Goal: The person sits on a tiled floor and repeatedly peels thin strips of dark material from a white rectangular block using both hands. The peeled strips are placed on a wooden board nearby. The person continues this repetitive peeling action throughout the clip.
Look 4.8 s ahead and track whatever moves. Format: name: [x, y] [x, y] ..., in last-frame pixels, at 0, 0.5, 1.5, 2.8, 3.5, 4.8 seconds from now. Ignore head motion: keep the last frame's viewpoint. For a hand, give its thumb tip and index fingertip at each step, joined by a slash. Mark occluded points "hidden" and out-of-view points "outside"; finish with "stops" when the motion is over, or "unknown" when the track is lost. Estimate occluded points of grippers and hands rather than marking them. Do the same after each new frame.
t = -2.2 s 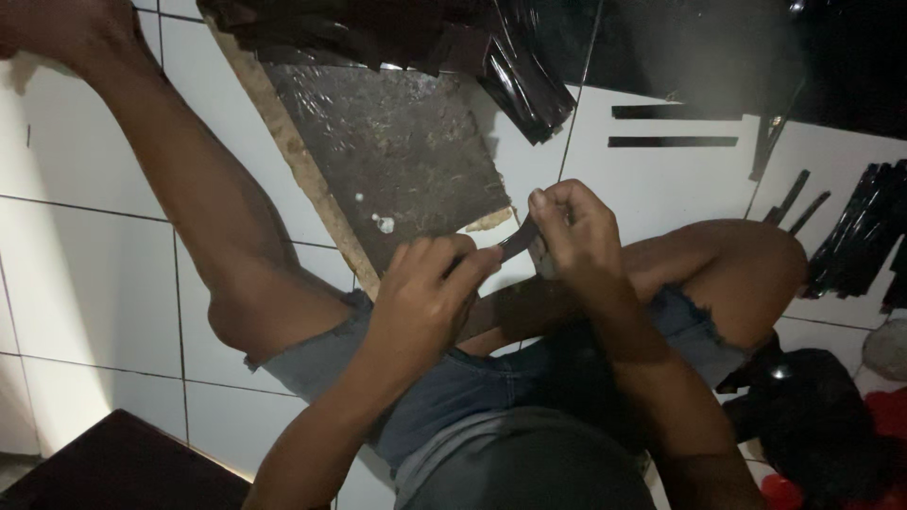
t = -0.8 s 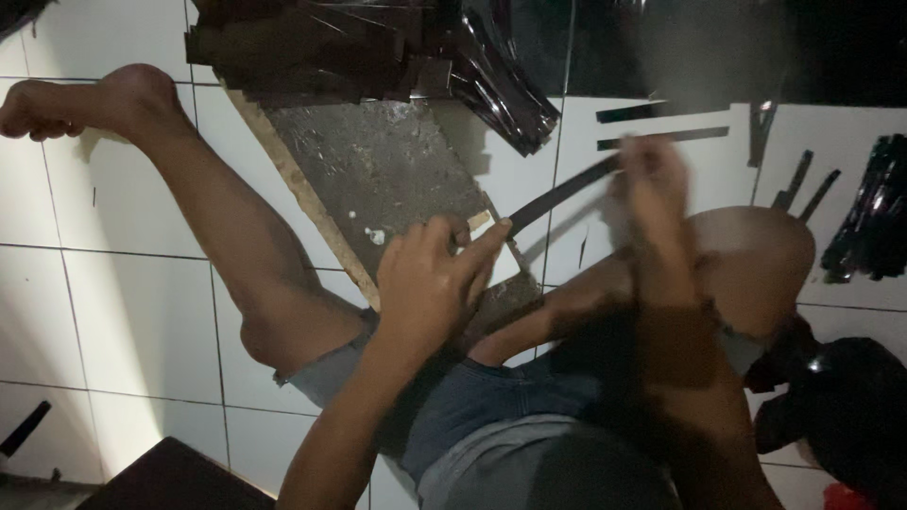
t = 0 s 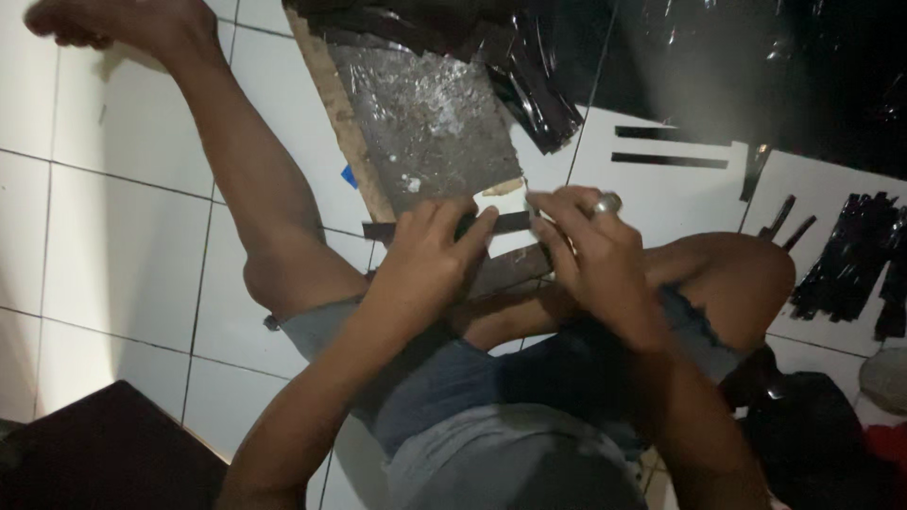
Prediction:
dark glossy film strip: [461, 225] [438, 232] [504, 226] [520, 233] [526, 231] [647, 145]
left hand: [478, 251]/[493, 210] [484, 244]/[492, 220] [499, 239]/[511, 217] [495, 253]/[511, 229] [498, 255]/[515, 233] [519, 253]/[533, 203]
right hand: [541, 227]/[533, 202] [532, 233]/[518, 214] [532, 202]/[534, 213] [537, 192]/[538, 210] [544, 182]/[544, 199] [663, 112]/[670, 108]

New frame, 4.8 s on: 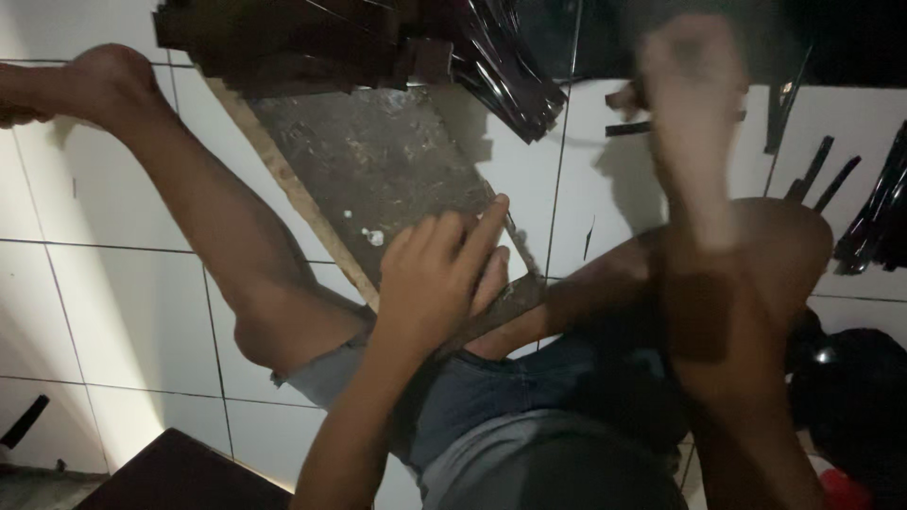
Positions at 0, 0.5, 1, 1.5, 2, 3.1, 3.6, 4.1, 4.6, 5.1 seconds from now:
dark glossy film strip: [638, 93] [571, 84] hidden hidden hidden hidden hidden hidden hidden hidden
dark glossy film strip: hidden hidden hidden hidden [170, 17] [489, 269] [426, 275] [428, 281] [427, 281] [504, 237]
left hand: [499, 252]/[503, 198] [510, 257]/[518, 205] [406, 183]/[398, 158] [268, 79]/outside [156, 38]/outside [472, 278]/[467, 261] [471, 264]/[465, 242] [477, 275]/[474, 252] [466, 278]/[479, 260] [521, 325]/[495, 245]
right hand: [653, 50]/[662, 42] [566, 94]/[574, 82] [557, 229]/[565, 218] [542, 197]/[552, 186] [550, 203]/[558, 192] [573, 179]/[570, 166] [514, 251]/[496, 228] [525, 251]/[500, 235] [542, 262]/[504, 248] [524, 210]/[529, 217]

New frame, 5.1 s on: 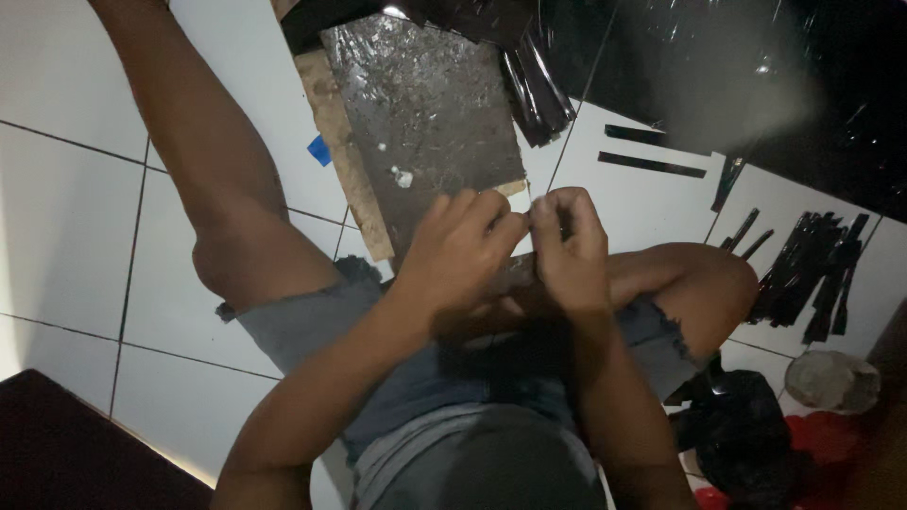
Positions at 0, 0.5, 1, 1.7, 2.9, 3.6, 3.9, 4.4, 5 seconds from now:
dark glossy film strip: [522, 222] [521, 230] [526, 235] [532, 230] [436, 216] [431, 233] [429, 230] [521, 209] [521, 210]
left hand: [523, 305]/[522, 223] [489, 260]/[514, 229] [510, 296]/[516, 232] [522, 302]/[524, 231] [468, 238]/[483, 195] [476, 245]/[497, 221] [482, 248]/[498, 218] [501, 247]/[518, 206] [507, 232]/[512, 207]
right hand: [541, 204]/[539, 213] [550, 193]/[546, 211] [544, 181]/[545, 201] [541, 167]/[540, 186] [542, 283]/[533, 268] [534, 236]/[524, 216] [561, 241]/[524, 217] [544, 198]/[538, 197] [631, 171]/[629, 155]

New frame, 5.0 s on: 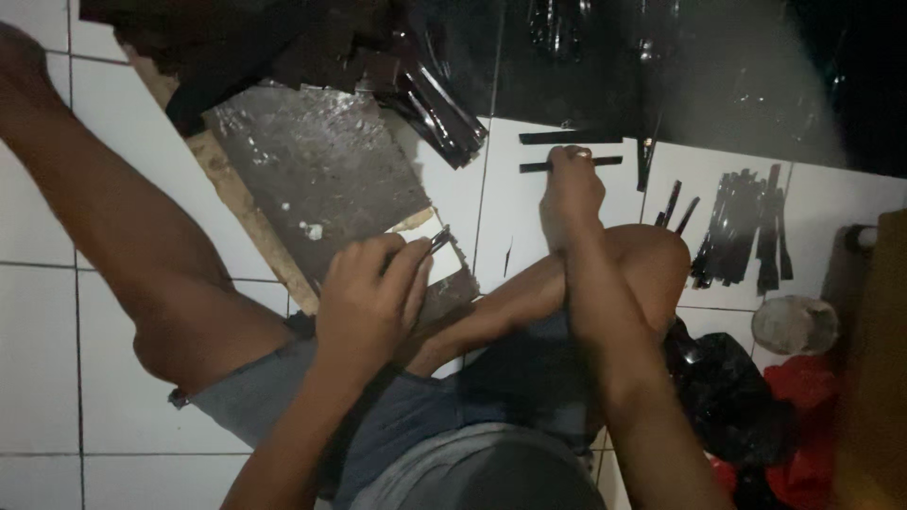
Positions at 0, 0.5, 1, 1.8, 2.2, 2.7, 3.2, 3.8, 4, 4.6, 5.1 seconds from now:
dark glossy film strip: [434, 242] [440, 250] [441, 248] [452, 243] [444, 248] [442, 256] [430, 265] [438, 260] [445, 251] [442, 269] [453, 264]
dark glossy film strip: [570, 164] [566, 132] [565, 28] hidden hidden hidden hidden hidden hidden hidden hidden
left hand: [426, 266]/[423, 242] [430, 273]/[426, 252] [430, 271]/[426, 246] [441, 266]/[437, 247] [437, 266]/[435, 251] [432, 269]/[431, 255] [415, 288]/[425, 270] [411, 299]/[430, 267] [435, 281]/[441, 254] [411, 309]/[425, 280] [427, 299]/[443, 267]
right hand: [558, 172]/[553, 157] [557, 88]/[562, 78] [551, 102]/[560, 52] [532, 115]/[539, 92] [468, 242]/[466, 233] [465, 255]/[457, 233] [463, 269]/[446, 254] [481, 271]/[458, 254] [478, 237]/[469, 236] [467, 233]/[466, 247] [462, 228]/[464, 246]

